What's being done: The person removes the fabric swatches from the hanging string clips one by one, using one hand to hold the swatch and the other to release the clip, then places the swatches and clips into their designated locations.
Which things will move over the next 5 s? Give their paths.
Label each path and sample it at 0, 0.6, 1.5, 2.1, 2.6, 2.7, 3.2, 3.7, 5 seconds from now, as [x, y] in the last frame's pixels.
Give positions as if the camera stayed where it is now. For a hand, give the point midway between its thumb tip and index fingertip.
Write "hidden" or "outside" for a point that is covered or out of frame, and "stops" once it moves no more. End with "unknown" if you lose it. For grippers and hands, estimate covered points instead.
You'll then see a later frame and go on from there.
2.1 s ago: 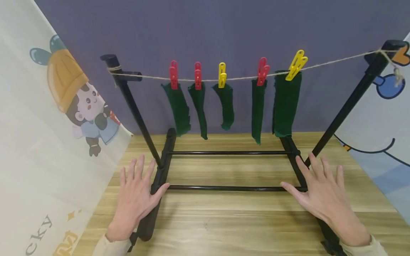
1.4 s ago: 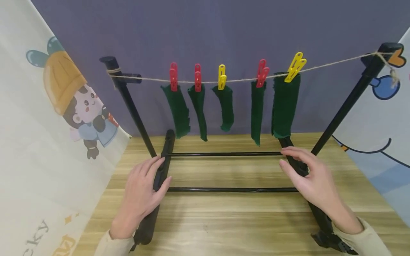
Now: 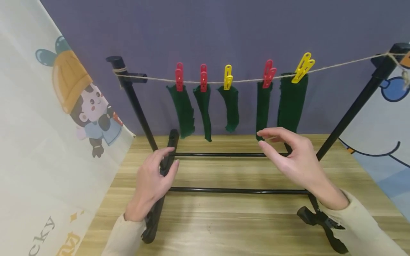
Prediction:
left hand: [176, 157] [178, 147] [179, 133] [182, 119] [185, 116] [185, 117] [185, 118] [183, 120] [178, 119]
right hand: [263, 141] [247, 128] [213, 104] [187, 88] [177, 73] [175, 72] [173, 76] [175, 81] [177, 78]

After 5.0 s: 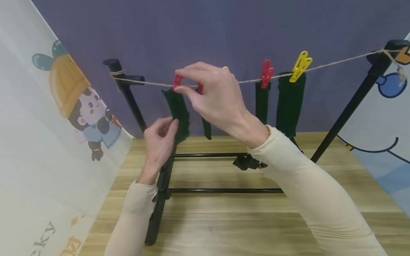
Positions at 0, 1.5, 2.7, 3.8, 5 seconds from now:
red clothespin: [177, 82] [179, 78] [201, 100] [222, 121] [241, 143]
green fabric swatch: [180, 116] [182, 135] [185, 142] [189, 150] [188, 163]
left hand: [178, 121] [176, 128] [177, 138] [180, 146] [182, 158]
right hand: [176, 80] [179, 76] [203, 99] [225, 125] [249, 147]

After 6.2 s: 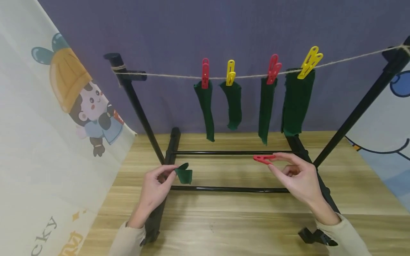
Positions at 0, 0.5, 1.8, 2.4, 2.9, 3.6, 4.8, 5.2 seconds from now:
red clothespin: [264, 159] [273, 167] [286, 193] [292, 205] [296, 207] [297, 211] stops
green fabric swatch: [184, 174] [181, 181] [178, 204] [176, 205] stops
left hand: [177, 172] [174, 178] [173, 198] [171, 201] [167, 199] [173, 192] [178, 178] [180, 174]
right hand: [275, 163] [284, 170] [296, 194] [300, 205] [304, 210] [306, 201] [295, 172] [290, 168]

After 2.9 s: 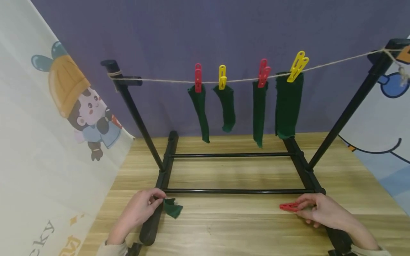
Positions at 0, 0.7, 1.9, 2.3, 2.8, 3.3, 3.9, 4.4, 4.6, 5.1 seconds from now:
left hand: [165, 201] [170, 194] [175, 180] [177, 176] [180, 174] [183, 170] [187, 168] [190, 163] [192, 162] [191, 156]
right hand: [299, 210] [301, 201] [288, 172] [283, 168] [276, 165] [265, 158] [253, 149] [248, 143] [245, 141] [239, 134]

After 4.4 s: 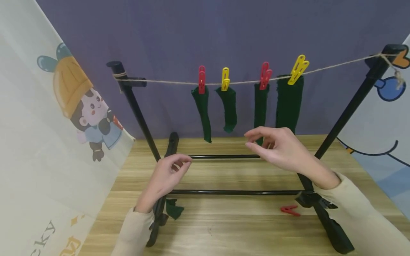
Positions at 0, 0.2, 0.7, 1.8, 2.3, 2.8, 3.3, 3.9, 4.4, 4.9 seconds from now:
green fabric swatch: [204, 114] [204, 114] [204, 114] [204, 114] [204, 114] [204, 114] [211, 119] [209, 121] [208, 121] [204, 117]
left hand: [192, 164] [194, 162] [194, 157] [195, 137] [201, 126] [203, 120] [207, 115] [209, 117] [207, 117] [203, 118]
right hand: [249, 144] [247, 141] [241, 135] [222, 113] [210, 102] [205, 93] [199, 84] [193, 90] [197, 88] [203, 88]

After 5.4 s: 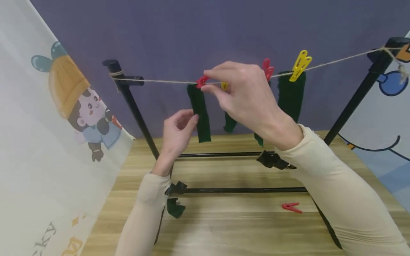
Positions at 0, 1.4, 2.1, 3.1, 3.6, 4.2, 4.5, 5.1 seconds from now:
red clothespin: [202, 82] [203, 78] [206, 86] [215, 98] [221, 107] [224, 120] [226, 127] [232, 137]
green fabric swatch: [201, 113] [200, 120] [197, 124] [194, 132] [192, 148] [187, 156] stops
left hand: [200, 115] [197, 124] [194, 128] [190, 136] [189, 143] [184, 152] [184, 154] [184, 159]
right hand: [204, 80] [210, 77] [212, 84] [221, 100] [227, 109] [231, 122] [234, 128] [240, 138]

